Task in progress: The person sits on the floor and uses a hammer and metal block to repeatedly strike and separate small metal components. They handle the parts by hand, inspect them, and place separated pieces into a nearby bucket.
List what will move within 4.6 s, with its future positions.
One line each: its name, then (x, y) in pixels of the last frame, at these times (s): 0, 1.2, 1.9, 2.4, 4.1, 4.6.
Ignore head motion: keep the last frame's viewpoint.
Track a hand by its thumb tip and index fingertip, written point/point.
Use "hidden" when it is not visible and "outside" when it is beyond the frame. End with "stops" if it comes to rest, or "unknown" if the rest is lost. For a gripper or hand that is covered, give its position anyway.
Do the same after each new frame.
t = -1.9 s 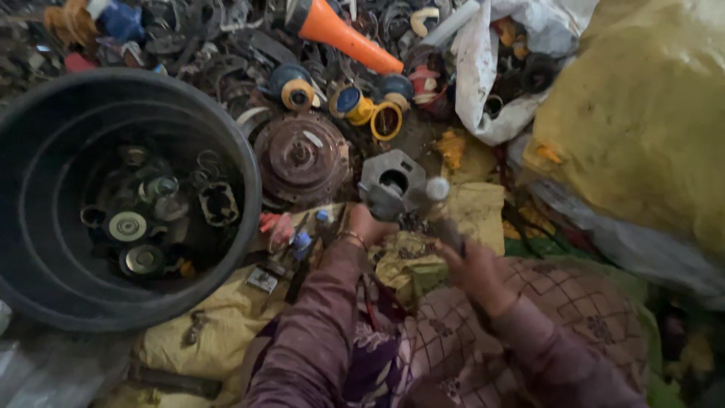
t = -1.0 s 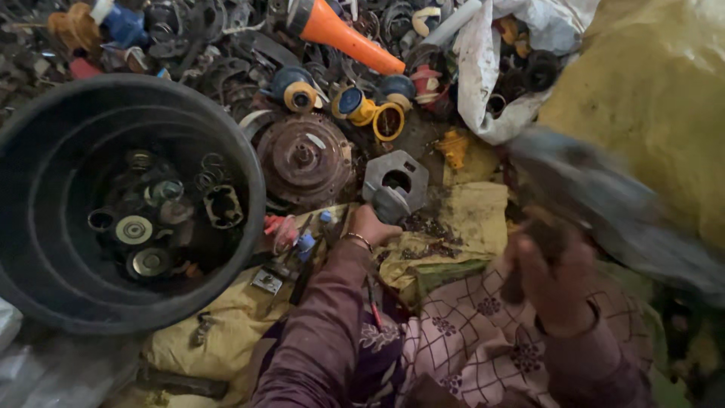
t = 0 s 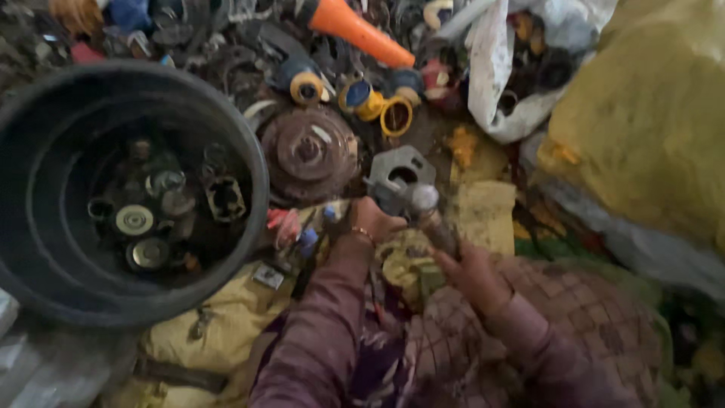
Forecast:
hammer with wooden handle: (436, 224) (437, 217) (440, 215) (423, 218) (473, 296) (473, 296)
blue metal regulator body: (389, 199) (389, 193) (389, 191) (387, 193) (406, 222) (402, 220)
left hand: (405, 222)/(380, 221) (404, 217)/(387, 202) (399, 220)/(379, 211) (403, 217)/(380, 208) (411, 250)/(391, 225) (402, 253)/(386, 229)
right hand: (433, 253)/(445, 248) (437, 244)/(445, 253) (446, 249)/(459, 253) (423, 241)/(448, 246) unknown

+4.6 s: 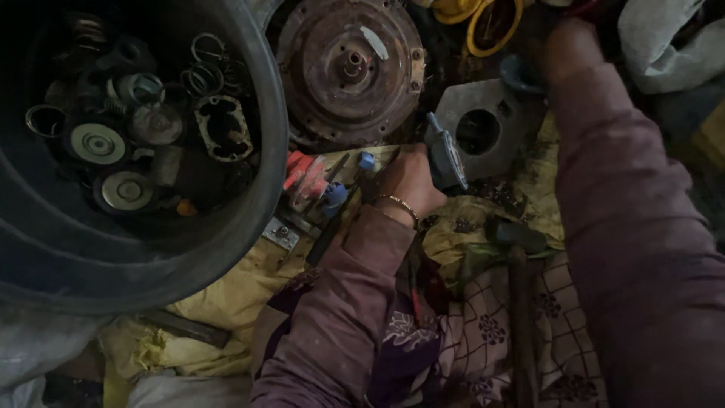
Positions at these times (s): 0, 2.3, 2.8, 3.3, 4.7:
blue metal regulator body: (445, 156) (446, 167) (449, 167) (450, 169) (406, 167)
round blue regulator cover: (523, 74) hidden hidden (354, 91) (517, 293)
round metal and rubber diaphragm disc: (454, 159) (452, 170) (454, 170) (455, 170) (406, 164)
left hand: (437, 196)/(423, 163) (448, 176)/(437, 155) (450, 176)/(441, 156) (450, 185)/(437, 158) (515, 238)/(498, 204)

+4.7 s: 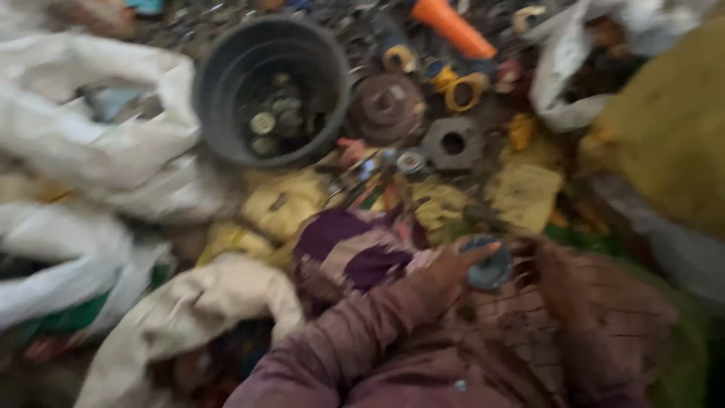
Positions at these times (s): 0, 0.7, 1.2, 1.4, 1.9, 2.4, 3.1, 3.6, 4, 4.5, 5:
blue metal regulator body: (410, 162) (410, 162) (410, 162) (407, 164) (426, 183) (475, 247) (489, 282) (489, 265) (483, 257) (459, 253) (450, 258)
round blue regulator cover: (486, 262) (249, 373) hidden hidden hidden hidden hidden hidden hidden hidden hidden
round metal and rubber diaphragm disc: (410, 161) (410, 161) (410, 161) (407, 163) (428, 184) (471, 248) (481, 282) (476, 268) (468, 259) (458, 247) (443, 254)
left hand: (501, 251)/(497, 239) (168, 304)/(159, 290) (416, 322)/(408, 314) (377, 319)/(368, 312) (373, 290)/(367, 282) (433, 271)/(433, 232) (437, 290)/(448, 259) (449, 297)/(454, 283) (433, 293)/(445, 281) (428, 273)/(429, 264) (422, 285)/(422, 275)
right hand: (546, 244)/(523, 252) (494, 235)/(482, 238) (450, 210)/(467, 188) (410, 189)/(417, 148) (430, 218)/(434, 162) (441, 278)/(487, 210) (484, 247)/(440, 240) (474, 243)/(441, 242) (467, 239)/(438, 251) (457, 242)/(434, 250) (451, 249)/(433, 256)

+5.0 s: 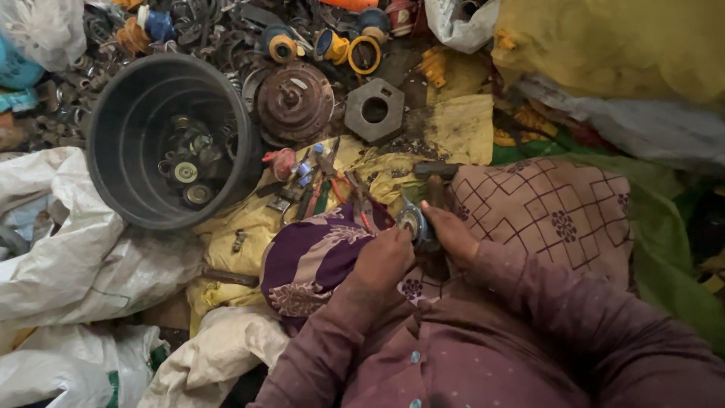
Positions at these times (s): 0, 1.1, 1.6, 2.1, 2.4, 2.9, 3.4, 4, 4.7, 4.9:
blue metal regulator body: (417, 224) (449, 203) (437, 203) (431, 183) (436, 187) (435, 185) (419, 201) (413, 198) (384, 194) (395, 197)
round metal and rubber diaphragm disc: (407, 224) (223, 199) (210, 175) (196, 149) stops
red-handled pliers: (361, 204) (361, 204) (365, 199) (331, 178) (318, 185) (362, 237) (387, 246) (380, 243) (357, 247) (365, 255)
left hand: (410, 253)/(406, 245) (213, 205)/(222, 199) (375, 181)/(368, 182) (334, 176)/(340, 172) (311, 205)/(317, 176) (333, 254)/(364, 239) (378, 277)/(394, 257) (382, 283)/(384, 262) (356, 297)/(356, 282) (364, 302)/(372, 280)
right hand: (427, 205)/(413, 218) (455, 234)/(447, 212) (451, 183)/(442, 191) (458, 169)/(437, 167) (462, 167)/(431, 170) (459, 169)/(429, 169) (432, 182)/(417, 176) (458, 163)/(418, 175) (452, 169)/(427, 178) (449, 197)/(462, 131)

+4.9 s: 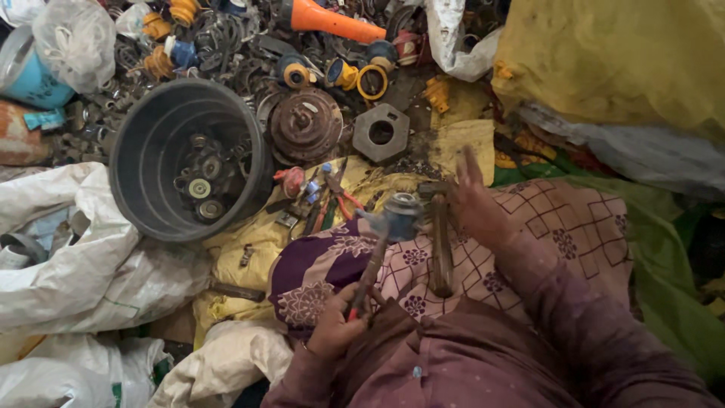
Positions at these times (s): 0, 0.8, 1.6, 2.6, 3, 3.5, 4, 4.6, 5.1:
hammer with wooden handle: (439, 229) (439, 229) (444, 207) (450, 201) (433, 119) (412, 136) (391, 156) (391, 143) (383, 90)
blue metal regulator body: (400, 216) (417, 213) (362, 170) (366, 165) (370, 166) (370, 161) (368, 155) stops
red-handled pliers: (369, 272) (390, 258) (346, 199) (345, 193) (351, 195) (351, 192) (353, 186) stops
left hand: (367, 320)/(376, 298) (402, 295)/(384, 285) (361, 225)/(341, 220) (355, 227)/(346, 216) (366, 217)/(357, 220) (360, 222)/(363, 217) (366, 214)/(362, 211) (374, 215)/(368, 214) (380, 213)/(374, 216)
right hand: (453, 217)/(465, 154) (429, 204)/(423, 187) (436, 203)/(435, 217) (450, 197)/(449, 203) (446, 187)/(457, 156) (422, 168)/(431, 182) (397, 177)/(421, 184) (399, 162)/(421, 162) (408, 136)/(416, 146)

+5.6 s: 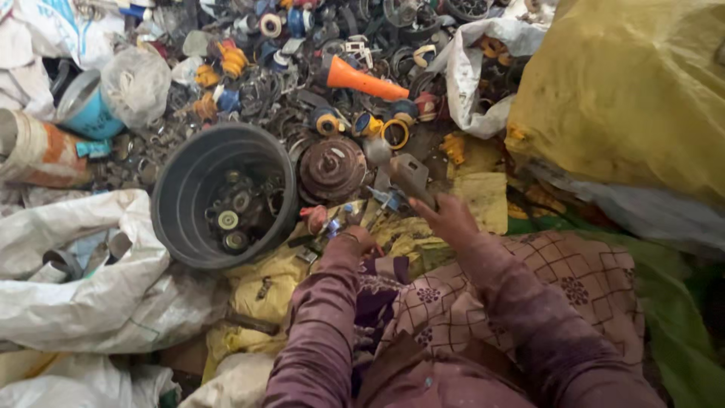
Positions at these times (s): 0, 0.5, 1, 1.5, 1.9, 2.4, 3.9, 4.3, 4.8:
hammer with wooden handle: (402, 179) (415, 185) (439, 133) (427, 130) (402, 203) (434, 173) (472, 245) stops
blue metal regulator body: (387, 198) (386, 192) (385, 194) (376, 196) (375, 197) (372, 204) (384, 183) (364, 176) (349, 174)
red-handled pliers: (368, 222) (368, 217) (365, 218) (360, 221) (361, 224) (358, 228) (355, 220) (344, 218) (337, 215)
left hand: (386, 257)/(376, 258) (387, 249)/(376, 243) (386, 258)/(379, 252) (382, 255)/(379, 248) (383, 261)/(385, 252) (382, 249)/(366, 247) (349, 229)/(349, 209) (339, 229)/(331, 210) (332, 223)/(328, 201)
right hand: (409, 202)/(425, 210) (415, 206)/(436, 220) (427, 166)/(438, 159) (425, 162)/(427, 187) (397, 219)/(415, 221) (429, 207)/(437, 204) (459, 235)/(455, 240) stops

